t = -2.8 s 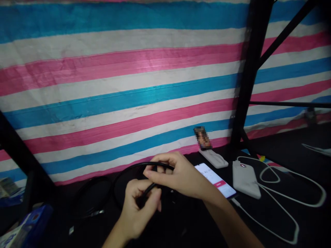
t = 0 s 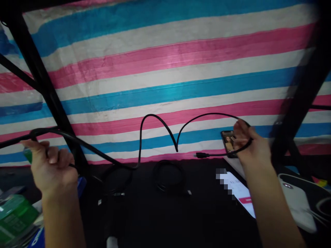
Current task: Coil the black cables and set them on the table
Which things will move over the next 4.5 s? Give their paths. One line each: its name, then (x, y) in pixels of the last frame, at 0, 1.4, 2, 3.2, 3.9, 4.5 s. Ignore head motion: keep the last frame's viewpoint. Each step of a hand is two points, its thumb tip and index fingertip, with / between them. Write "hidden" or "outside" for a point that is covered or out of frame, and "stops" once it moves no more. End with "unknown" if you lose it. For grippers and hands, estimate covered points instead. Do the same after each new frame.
black cable: (158, 127) (181, 153) (153, 143) (157, 139) (171, 151) (172, 159)
left hand: (24, 138)/(49, 147) (177, 184)/(160, 142) (137, 143)/(137, 145) (127, 145)/(135, 155) (146, 149)/(141, 138) (151, 148)/(158, 153)
right hand: (247, 125)/(241, 121) (205, 136)/(197, 135) (172, 147)/(177, 157) (175, 144)/(175, 141) (183, 150)/(185, 137) (183, 150)/(179, 134)

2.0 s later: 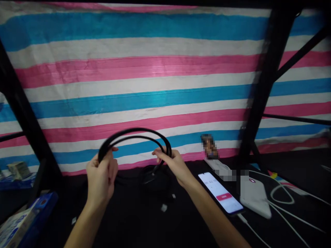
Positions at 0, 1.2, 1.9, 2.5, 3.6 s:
black cable: (136, 148) (140, 144) (153, 155) (154, 163) (162, 140)
left hand: (119, 149)/(120, 150) (108, 151)/(116, 161) (128, 154)/(123, 143) (133, 153)/(141, 158) (145, 155)/(137, 150)
right hand: (155, 151)/(159, 161) (158, 148)/(158, 145) (163, 153)/(166, 141) (163, 154)/(160, 139) (175, 143)/(188, 165)

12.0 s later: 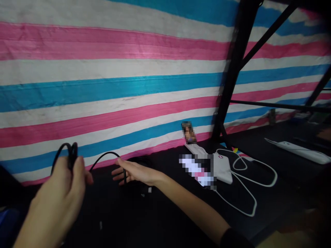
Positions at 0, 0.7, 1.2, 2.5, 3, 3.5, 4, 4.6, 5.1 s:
black cable: (83, 162) (132, 159) (134, 165) (125, 172) (130, 159) (129, 148) (133, 138) (122, 151) (125, 165)
left hand: (82, 163)/(79, 172) (117, 168)/(115, 164) (109, 154)/(113, 149) (102, 160)/(102, 154) (117, 151)/(115, 155) (111, 146)/(111, 155) (124, 150)/(131, 153) (102, 145)/(97, 145) (116, 152)/(101, 142)
right hand: (116, 158)/(110, 166) (125, 156)/(114, 155) (139, 140)/(126, 155) (137, 141)/(122, 160) (142, 142)/(140, 130) (145, 136)/(149, 152) (146, 137)/(153, 157) (139, 145)/(143, 128) (136, 150)/(141, 155)

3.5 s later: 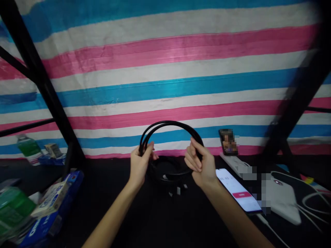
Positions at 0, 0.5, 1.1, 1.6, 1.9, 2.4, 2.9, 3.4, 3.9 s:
black cable: (171, 146) (173, 138) (160, 147) (164, 161) (170, 150) (170, 155) (166, 161) (166, 164) (166, 170)
left hand: (154, 141)/(152, 149) (162, 148)/(167, 151) (145, 139)/(140, 138) (156, 148)/(144, 137) (156, 143)/(149, 141) (158, 148)/(153, 144) (158, 145)/(153, 157) (159, 157)/(158, 157) (177, 177)/(176, 168)
right hand: (189, 138)/(191, 155) (190, 139)/(194, 160) (175, 146)/(181, 129) (174, 150)/(179, 156) (187, 139)/(192, 150) (180, 138)/(175, 138) (170, 146)/(168, 145) (178, 164)/(176, 159) (179, 161)/(180, 160)

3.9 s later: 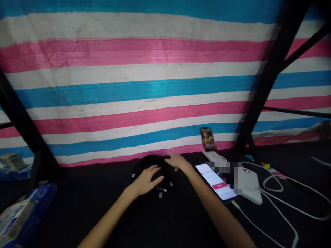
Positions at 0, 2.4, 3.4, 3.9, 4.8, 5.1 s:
black cable: (153, 171) (98, 181) (97, 175) (128, 155) (156, 163) (149, 137)
left hand: (163, 177)/(162, 168) (119, 176)/(111, 182) (103, 158)/(98, 163) (141, 157)/(135, 152) (136, 151)/(142, 153) (100, 133)/(106, 137)
right hand: (165, 161)/(166, 159) (164, 197)/(161, 167) (164, 196)/(161, 167) (148, 148)/(135, 153) (166, 139)/(154, 149) (202, 120)/(191, 123)

